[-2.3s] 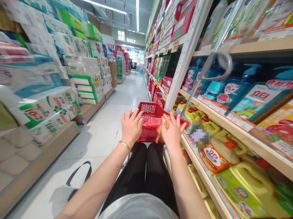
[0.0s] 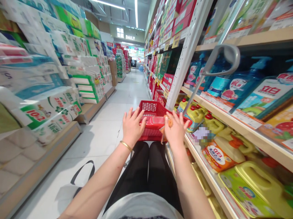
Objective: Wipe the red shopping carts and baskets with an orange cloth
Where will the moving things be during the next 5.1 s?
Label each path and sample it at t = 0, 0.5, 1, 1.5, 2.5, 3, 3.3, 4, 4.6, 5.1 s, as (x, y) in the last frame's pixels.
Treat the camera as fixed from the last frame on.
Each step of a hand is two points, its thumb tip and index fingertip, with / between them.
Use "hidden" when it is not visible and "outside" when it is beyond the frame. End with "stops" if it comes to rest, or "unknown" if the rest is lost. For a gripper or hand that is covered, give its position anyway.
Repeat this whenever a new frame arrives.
orange cloth: (168, 126) (174, 126) (177, 126) (169, 128) (163, 129) (165, 130) (178, 127) (172, 126) (171, 128) (175, 125)
right hand: (167, 118)/(167, 113) (172, 118)/(172, 113) (175, 118)/(174, 114) (168, 118)/(168, 113) (152, 122)/(151, 114) (154, 123)/(153, 114) (176, 119)/(175, 115) (169, 119)/(167, 114) (164, 119)/(163, 114) (174, 119)/(173, 114)

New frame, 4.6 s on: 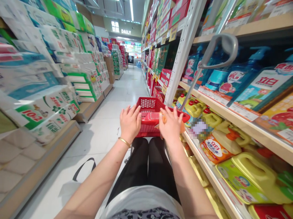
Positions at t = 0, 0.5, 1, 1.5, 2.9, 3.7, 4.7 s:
orange cloth: (168, 123) (172, 121) (169, 122) (163, 123) (168, 121) (162, 125) (169, 121)
right hand: (161, 115)/(161, 109) (171, 114)/(170, 109) (168, 115)/(166, 109) (160, 117)/(158, 110) (167, 114)/(167, 110) (146, 119)/(145, 112) (166, 116)/(165, 111)

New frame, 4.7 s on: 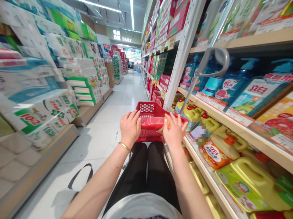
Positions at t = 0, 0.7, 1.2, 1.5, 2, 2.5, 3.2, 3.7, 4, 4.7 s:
orange cloth: (168, 126) (163, 130) (169, 128) (163, 128) (163, 130) (163, 129) (162, 129) (163, 129) (173, 126) (166, 129)
right hand: (166, 121)/(165, 115) (151, 123)/(150, 116) (157, 120)/(156, 115) (161, 121)/(160, 115) (150, 124)/(149, 116) (146, 124)/(145, 116) (157, 123)/(156, 115) (150, 123)/(148, 115) (172, 119)/(171, 115) (159, 122)/(158, 115)

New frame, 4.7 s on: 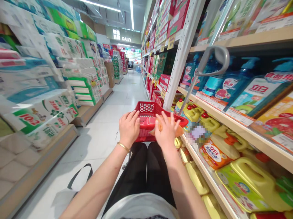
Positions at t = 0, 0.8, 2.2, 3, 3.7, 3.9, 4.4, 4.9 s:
orange cloth: (165, 129) (163, 131) (172, 128) (162, 129) (163, 129) (169, 128) (165, 128) (163, 129)
right hand: (158, 122)/(157, 115) (147, 125)/(145, 117) (172, 119)/(171, 115) (152, 123)/(152, 115) (146, 124)/(145, 116) (168, 120)/(168, 115) (163, 120)/(162, 115) (152, 122)/(151, 115)

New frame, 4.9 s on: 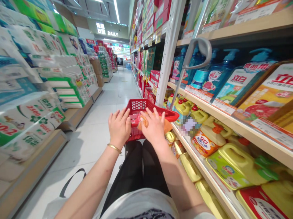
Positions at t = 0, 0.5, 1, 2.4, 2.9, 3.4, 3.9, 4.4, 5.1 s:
right hand: (143, 119)/(142, 112) (134, 122)/(133, 115) (139, 122)/(137, 114) (155, 117)/(153, 111) (142, 120)/(140, 113) (136, 122)/(134, 114) (136, 122)/(134, 115) (150, 118)/(149, 112) (136, 122)/(135, 114)

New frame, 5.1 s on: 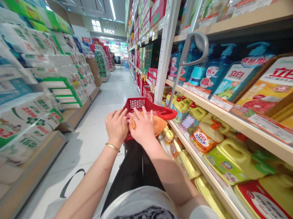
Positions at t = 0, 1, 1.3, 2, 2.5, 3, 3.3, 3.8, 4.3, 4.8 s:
orange cloth: (152, 124) (155, 122) (154, 123) (154, 122) (153, 124) (152, 125) (163, 121) (156, 123) stops
right hand: (133, 121)/(132, 113) (151, 116)/(150, 110) (139, 119)/(138, 112) (149, 116)/(148, 110) (136, 120)/(135, 113) (133, 122)/(131, 114) (161, 114)/(159, 109) (152, 116)/(150, 110) (141, 119)/(139, 112) (135, 120)/(133, 113)

